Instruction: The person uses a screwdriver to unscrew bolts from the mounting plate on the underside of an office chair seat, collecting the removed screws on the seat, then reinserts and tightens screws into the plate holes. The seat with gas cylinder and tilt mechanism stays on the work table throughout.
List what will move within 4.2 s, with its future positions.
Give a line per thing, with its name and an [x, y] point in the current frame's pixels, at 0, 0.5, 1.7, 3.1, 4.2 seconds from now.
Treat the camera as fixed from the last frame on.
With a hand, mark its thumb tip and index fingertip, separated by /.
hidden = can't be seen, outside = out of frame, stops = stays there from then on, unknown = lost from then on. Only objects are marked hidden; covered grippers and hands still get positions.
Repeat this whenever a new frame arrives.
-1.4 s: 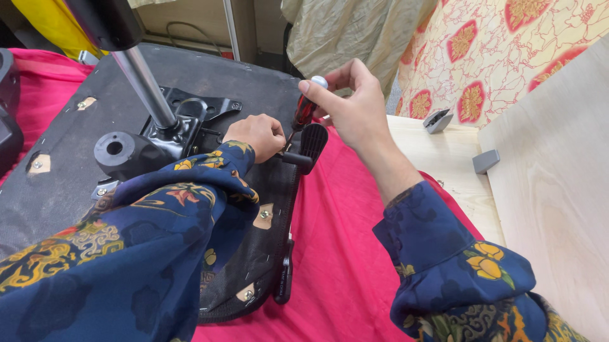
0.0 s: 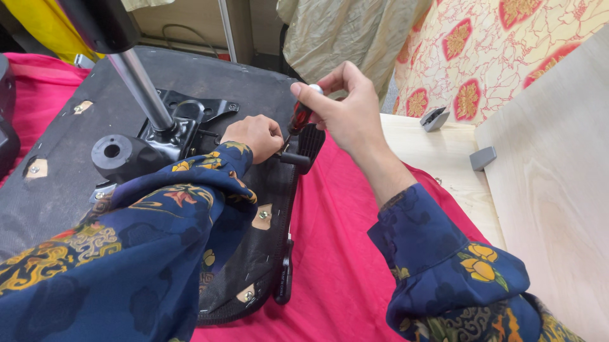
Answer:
red and black screwdriver: [300, 117] [299, 110] [336, 110] [330, 250] [252, 297]
left hand: [277, 141]/[279, 143] [276, 141]/[278, 143] [272, 136]/[277, 142] [246, 268]/[203, 232] [189, 229]/[173, 217]
right hand: [297, 87]/[322, 90] [313, 75]/[308, 67] [366, 84]/[364, 79] [314, 285]/[308, 258] [235, 338]/[235, 313]

